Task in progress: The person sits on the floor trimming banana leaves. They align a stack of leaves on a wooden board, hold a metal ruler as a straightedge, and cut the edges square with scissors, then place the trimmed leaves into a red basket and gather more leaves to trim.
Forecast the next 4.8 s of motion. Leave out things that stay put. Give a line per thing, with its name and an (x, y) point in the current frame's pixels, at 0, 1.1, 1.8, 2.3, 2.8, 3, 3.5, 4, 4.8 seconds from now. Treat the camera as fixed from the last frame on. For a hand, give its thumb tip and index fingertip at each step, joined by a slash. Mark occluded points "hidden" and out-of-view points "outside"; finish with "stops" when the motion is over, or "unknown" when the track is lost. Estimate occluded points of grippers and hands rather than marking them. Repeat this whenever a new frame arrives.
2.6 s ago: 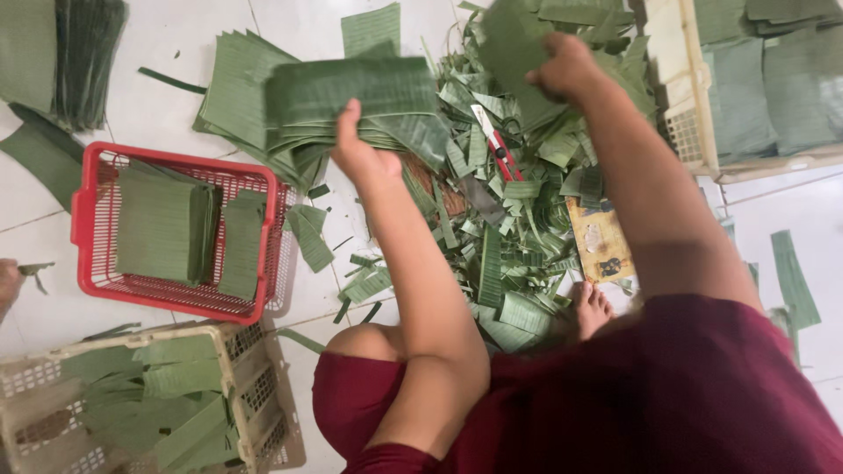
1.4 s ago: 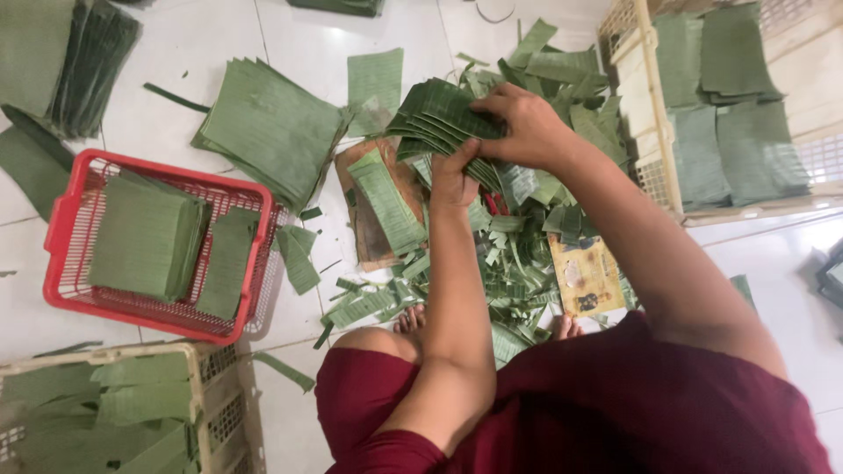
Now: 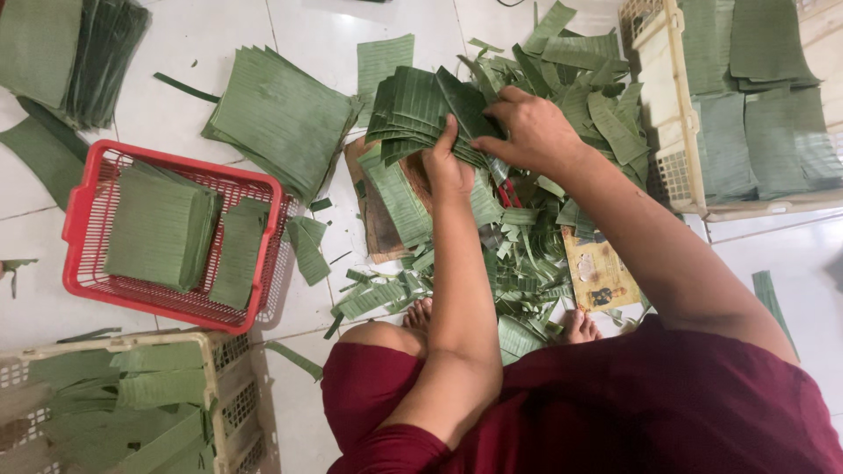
stack of dark banana leaf strips: (419, 116) (450, 115) (436, 125) (439, 128) (436, 130) (436, 130) (432, 127) (435, 137) (438, 134)
small bunch of banana leaf strips: (464, 103) (541, 39) (459, 74) (462, 75) (461, 73) (456, 73) (457, 78) (495, 70) (484, 64)
left hand: (451, 119)/(445, 104) (472, 127)/(463, 113) (434, 129)/(447, 111) (430, 132)/(445, 111) (427, 129)/(445, 112) (432, 131)/(446, 113) (445, 130)/(451, 117) (430, 142)/(426, 121) (440, 141)/(432, 123)
right hand: (479, 147)/(491, 111) (562, 95)/(555, 71) (467, 156)/(465, 100) (484, 115)/(466, 69) (483, 120)/(470, 82) (489, 109)/(459, 75) (467, 131)/(478, 112) (504, 93)/(506, 92) (516, 109)/(505, 92)

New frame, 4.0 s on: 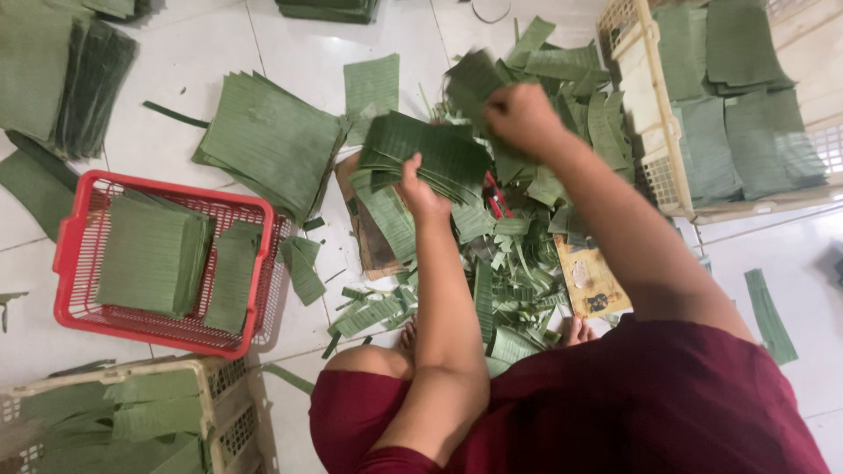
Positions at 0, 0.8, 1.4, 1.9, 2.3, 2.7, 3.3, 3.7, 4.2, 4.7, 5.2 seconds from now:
small bunch of banana leaf strips: (477, 86) (465, 81) (439, 104) (435, 107) (442, 108) (506, 116) (434, 104) (441, 89) (432, 109) (433, 101) (428, 116)
left hand: (417, 158)/(412, 137) (427, 156)/(418, 139) (413, 152)/(401, 138) (419, 154)/(414, 136) (431, 159)/(430, 146) (429, 166)/(424, 138) (416, 152)/(418, 137) (431, 154)/(439, 142) (419, 155)/(405, 145) (427, 163)/(416, 148) (405, 155)/(402, 139)
right hand: (486, 108)/(489, 106) (499, 122)/(487, 106) (451, 172)/(448, 129) (464, 130)/(436, 100) (457, 156)/(466, 138) (520, 129)/(528, 124) (442, 173)/(447, 130) (464, 129)/(445, 104) (439, 172)/(442, 131) (464, 134)/(439, 105) (436, 155)/(429, 103)

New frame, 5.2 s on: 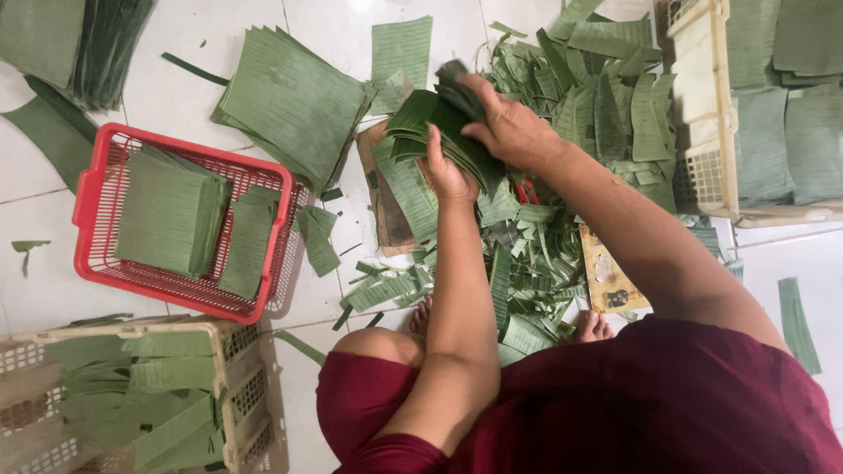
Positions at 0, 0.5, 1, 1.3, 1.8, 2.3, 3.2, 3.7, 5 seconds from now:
stack of dark banana leaf strips: (445, 134) (445, 136) (450, 142) (450, 143) (461, 104) (397, 121) (407, 203) (388, 211) (397, 206)
small bunch of banana leaf strips: (464, 90) (468, 97) (484, 120) (493, 121) (481, 171) stops
left hand: (432, 130)/(429, 112) (426, 128)/(425, 116) (426, 129)/(429, 118) (427, 128)/(430, 119) (470, 59)/(480, 61) (383, 86)/(413, 92) (388, 192)/(403, 178) (363, 203)/(373, 191) (377, 207)/(387, 196)
right hand: (466, 132)/(465, 74) (477, 121)/(483, 81) (482, 127)/(484, 100) (487, 111)/(497, 94) (470, 109)/(467, 78) (428, 121)/(420, 94) (467, 166)/(467, 149) (467, 176)/(456, 150) (431, 189)/(442, 187)

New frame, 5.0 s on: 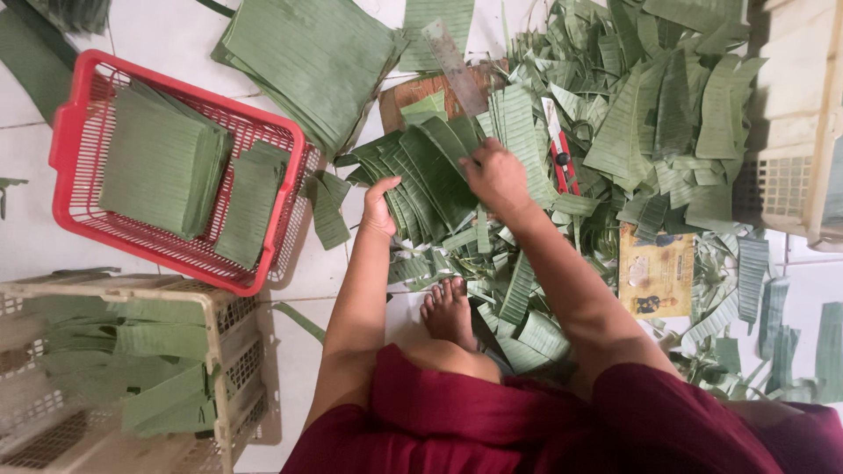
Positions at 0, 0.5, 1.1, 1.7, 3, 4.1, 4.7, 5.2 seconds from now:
stack of dark banana leaf strips: (419, 178) (407, 181) (425, 186) (422, 186) (358, 189) (384, 182) (397, 207) (414, 219)
pale rectangular banana leaf strip: hidden hidden hidden (500, 150) (448, 148) (459, 74) stops
left hand: (395, 177)/(407, 164) (404, 184)/(411, 173) (409, 179)/(427, 165) (407, 184)/(413, 167) (343, 194)/(345, 164) (372, 184)/(375, 163) (390, 205)/(397, 192) (406, 217)/(414, 203)
right hand: (460, 162)/(472, 161) (433, 196)/(449, 186) (458, 173)/(470, 171) (504, 141)/(519, 145) (466, 147)/(468, 124) (535, 100)/(540, 91) (502, 165)/(526, 140) (497, 162)/(544, 130)

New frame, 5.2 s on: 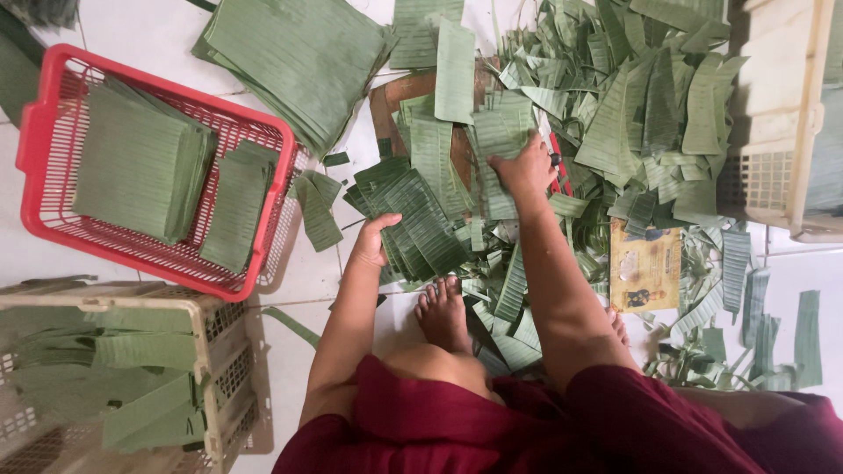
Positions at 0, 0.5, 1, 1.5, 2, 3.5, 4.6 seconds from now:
stack of dark banana leaf strips: (406, 219) (404, 220) (406, 221) (410, 226) (410, 224) (414, 187) (441, 159)
small bunch of banana leaf strips: (503, 145) (517, 139) (528, 132) hidden hidden hidden hidden
light green banana leaf strips: (435, 155) (435, 155) (435, 155) (426, 147) (418, 139) (585, 99) (585, 99)
left hand: (397, 216)/(405, 202) (393, 219)/(401, 203) (399, 218)/(407, 204) (397, 221)/(411, 206) (393, 218)/(407, 203) (419, 192)/(410, 175) (432, 178)/(416, 160)
right hand: (488, 160)/(534, 128) (520, 158)/(545, 136) (529, 147)/(548, 128) (420, 172)/(466, 133) (419, 175)/(453, 145) (484, 154)/(496, 131) (457, 168)/(455, 119)

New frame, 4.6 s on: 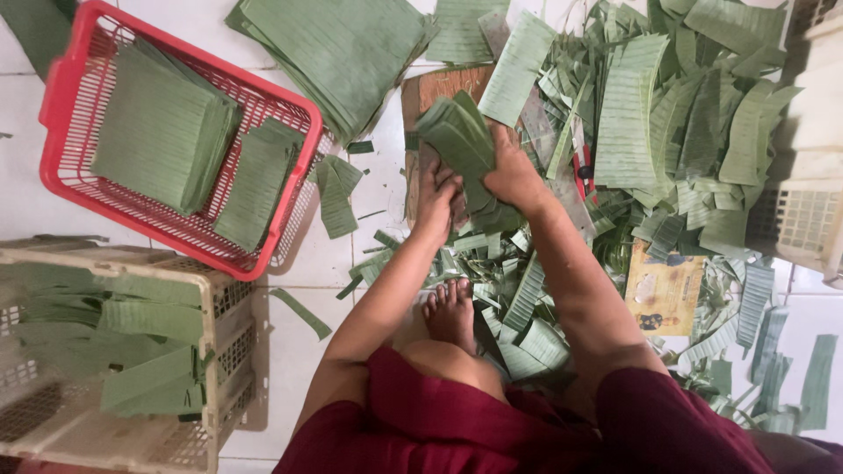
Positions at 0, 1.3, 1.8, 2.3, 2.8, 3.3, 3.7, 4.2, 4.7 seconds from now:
stack of dark banana leaf strips: (468, 158) (445, 162) (438, 157) (396, 177) (407, 172) (417, 164) (415, 165) (408, 167) (397, 172)
narrow banana leaf piece: hidden hidden hidden hidden hidden hidden (400, 182) (413, 175) (484, 139)
left hand: (456, 176)/(441, 155) (405, 167)/(433, 151) (385, 170)/(426, 146) (350, 180)/(390, 156) (364, 176)/(405, 150) (380, 176)/(419, 154) (372, 182)/(411, 165) (370, 170)/(404, 154) (351, 177)/(393, 151)
right hand: (484, 169)/(488, 118) (469, 164)/(466, 152) (437, 188)/(437, 185) (515, 139)/(519, 126) (474, 162)/(477, 152) (435, 198)/(444, 193) (426, 206)/(428, 193) (440, 185)/(436, 176) (512, 148)/(528, 115)

